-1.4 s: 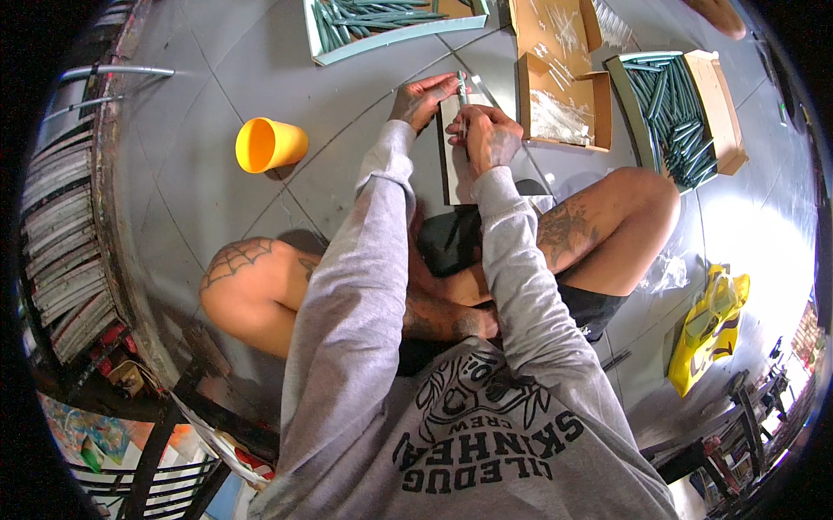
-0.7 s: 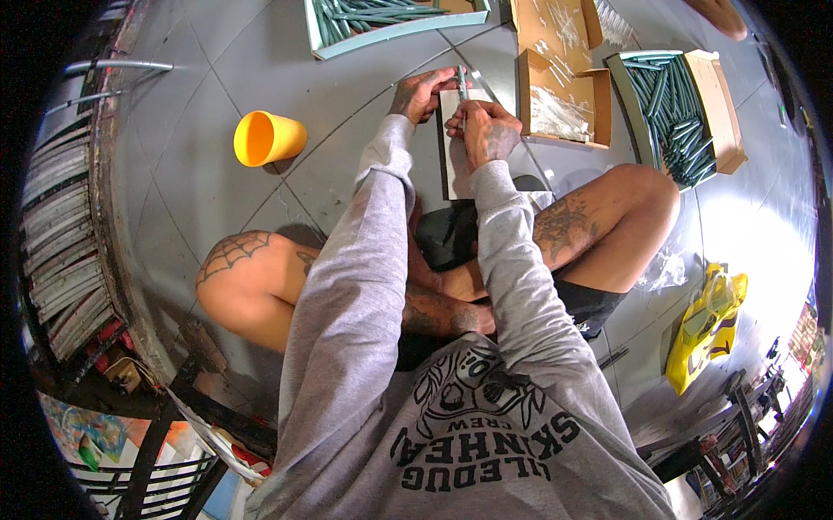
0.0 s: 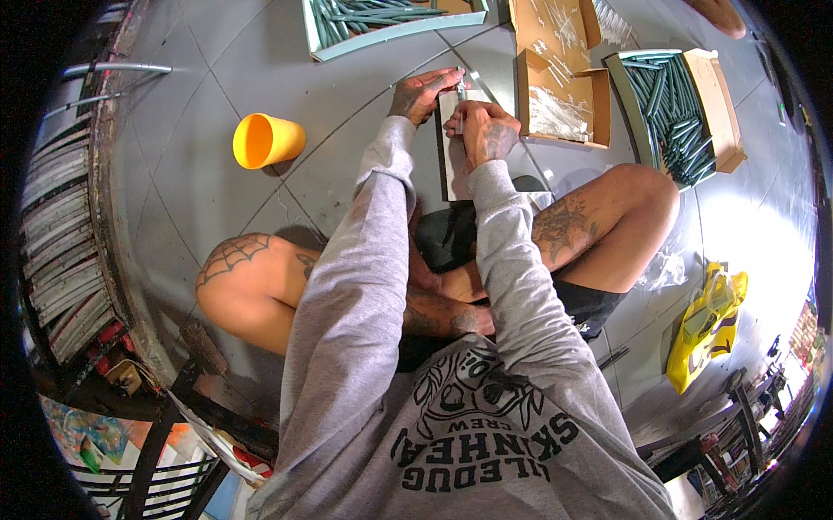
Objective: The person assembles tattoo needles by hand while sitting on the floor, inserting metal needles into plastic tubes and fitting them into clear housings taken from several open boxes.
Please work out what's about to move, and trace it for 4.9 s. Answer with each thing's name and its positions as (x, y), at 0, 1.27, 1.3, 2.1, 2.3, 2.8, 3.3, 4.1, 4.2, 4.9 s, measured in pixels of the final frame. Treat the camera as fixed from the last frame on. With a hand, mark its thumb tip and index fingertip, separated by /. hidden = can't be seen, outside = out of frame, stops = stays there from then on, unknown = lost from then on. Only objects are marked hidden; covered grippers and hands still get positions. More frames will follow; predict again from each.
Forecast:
teal pen: (463, 104) (464, 108) (464, 108) (463, 107) (463, 107) (463, 107) (460, 103) (457, 91) (460, 79) (551, 22)
clear sticker strip: (463, 91) (463, 94) (462, 94) (463, 94) (463, 94) (463, 94) (460, 93) (456, 84) (459, 71) (577, 32)
left hand: (458, 75)/(461, 72) (460, 78)/(456, 73) (460, 78)/(456, 73) (460, 78)/(458, 73) (461, 78)/(458, 73) (461, 78)/(457, 71) (464, 92)/(452, 72) (460, 75)/(453, 60) (465, 62)/(456, 49) (638, 9)/outside
right hand: (468, 102)/(464, 107) (461, 110)/(466, 115) (461, 110)/(466, 115) (465, 108)/(462, 116) (463, 108)/(461, 117) (464, 107)/(464, 118) (462, 105)/(461, 117) (463, 100)/(462, 108) (464, 96)/(465, 103) (566, 175)/(559, 161)

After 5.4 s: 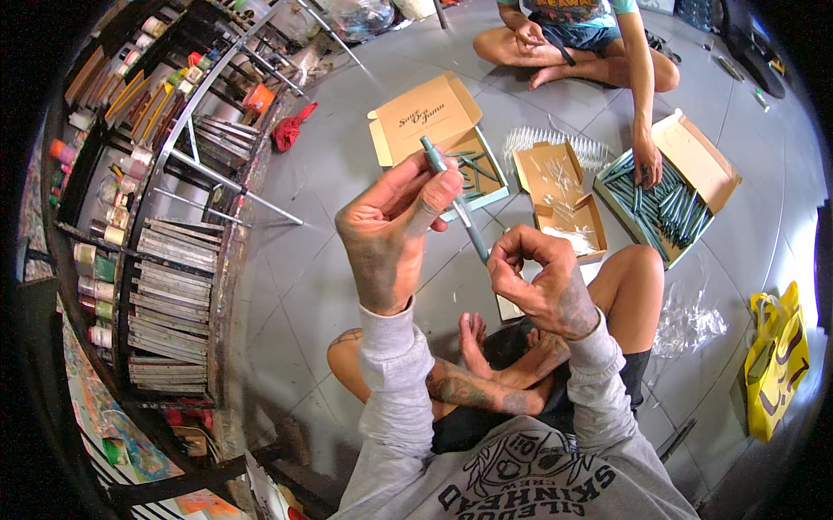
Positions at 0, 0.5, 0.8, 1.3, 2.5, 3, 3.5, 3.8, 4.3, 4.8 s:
teal pen: (457, 203) (464, 189) (463, 188) (465, 194) (404, 176) (383, 169) (376, 164) (367, 168) (381, 180) (382, 184)
clear sticker strip: (457, 203) (466, 194) (468, 195) (467, 193) (401, 182) (380, 176) (375, 172) (378, 171) stops
left hand: (456, 175)/(435, 149) (468, 158)/(437, 124) (475, 164)/(441, 117) (471, 175)/(441, 121) (368, 149)/(392, 136) (333, 129)/(361, 114) (320, 122)/(347, 103) (329, 124)/(357, 104) (343, 123)/(379, 116) (348, 126)/(392, 120)
right hand: (496, 266)/(502, 264) (505, 273)/(508, 270) (543, 224)/(522, 226) (469, 219)/(473, 219) (468, 278)/(465, 272) (464, 291)/(460, 289) (465, 296)/(462, 294) (465, 295)/(462, 291) (453, 271)/(445, 184) (403, 224)/(413, 181)

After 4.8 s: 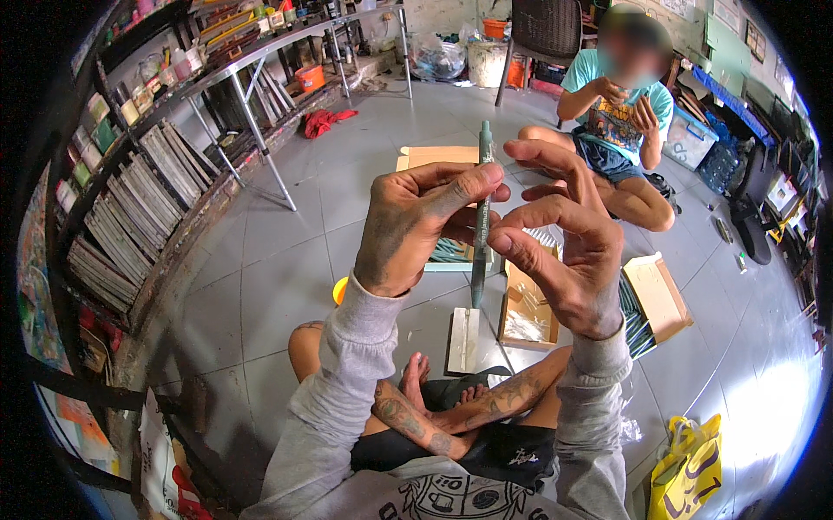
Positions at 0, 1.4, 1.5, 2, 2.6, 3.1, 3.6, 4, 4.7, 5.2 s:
teal pen: (483, 216) (484, 200) (484, 199) (483, 200) (470, 186) (471, 183) (468, 181) (469, 177) (470, 165) (468, 162)
clear sticker strip: (485, 211) (485, 193) (485, 192) (484, 195) (471, 186) (473, 183) (470, 181) (471, 177) (472, 169) (471, 167)
left hand: (491, 172)/(494, 179) (482, 150)/(494, 161) (482, 151)/(494, 160) (484, 152)/(494, 159) (465, 140)/(472, 140) (468, 137)/(474, 139) (465, 134)/(472, 138) (464, 130)/(471, 132) (465, 120)/(472, 120) (465, 116)/(470, 115)
right hand: (494, 246)/(505, 224) (490, 209)/(499, 199) (490, 207)/(499, 198) (487, 223)/(499, 197) (491, 263)/(509, 260) (497, 268)/(505, 268) (497, 270)/(503, 270) (494, 273)/(502, 273) (493, 280)/(507, 281) (495, 287)/(506, 288)

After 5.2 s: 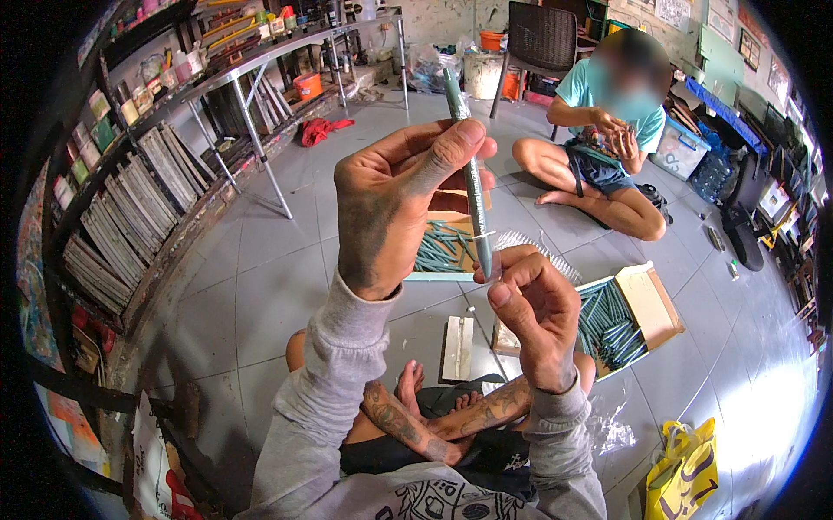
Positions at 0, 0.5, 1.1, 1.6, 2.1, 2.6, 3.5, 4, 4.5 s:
teal pen: (471, 173) (470, 166) (513, 208) (505, 247) (485, 266) (497, 291) (461, 333) (445, 315) (441, 322)
clear sticker strip: (474, 178) (478, 171) (514, 199) (506, 247) hidden hidden hidden (444, 308) (438, 312)
left hand: (470, 130)/(473, 128) (475, 124)/(475, 123) (523, 195)/(520, 186) (514, 226)/(517, 238) (498, 248)/(498, 265) (509, 292)/(510, 288) (472, 299)/(473, 319) (446, 318)/(446, 300) (449, 325)/(438, 306)
right hand: (494, 292)/(504, 293) (497, 311)/(507, 312) (515, 262)/(506, 251) (496, 295)/(468, 285) (470, 320)/(457, 316) (479, 337)/(464, 329) (454, 370)/(447, 355) (475, 364)/(479, 344) (469, 372)/(484, 356)

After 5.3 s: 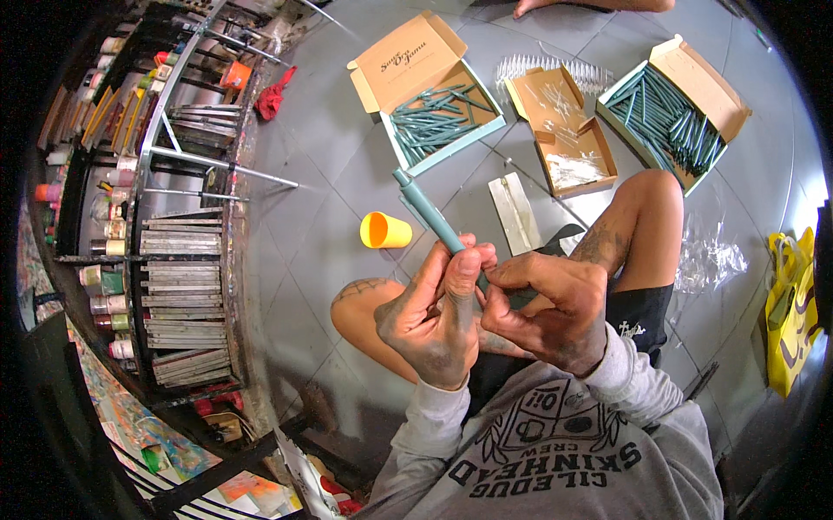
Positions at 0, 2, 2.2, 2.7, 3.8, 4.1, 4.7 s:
teal pen: (449, 238) (455, 236) (465, 239) (495, 250) (506, 241) (504, 244) (502, 256)
clear sticker strip: hidden (455, 221) (465, 224) (501, 239) (512, 231) (513, 234) (519, 234)
left hand: (473, 254)/(459, 228) (453, 252)/(470, 229) (455, 252)/(475, 234) (483, 298)/(490, 319) (488, 315)/(473, 281) (490, 306)/(478, 278) (479, 317)/(483, 287)
right hand: (496, 302)/(498, 281) (493, 303)/(494, 283) (497, 306)/(490, 281) (496, 308)/(502, 281) (507, 284)/(521, 266) (516, 264)/(527, 254) (534, 238)/(542, 221)

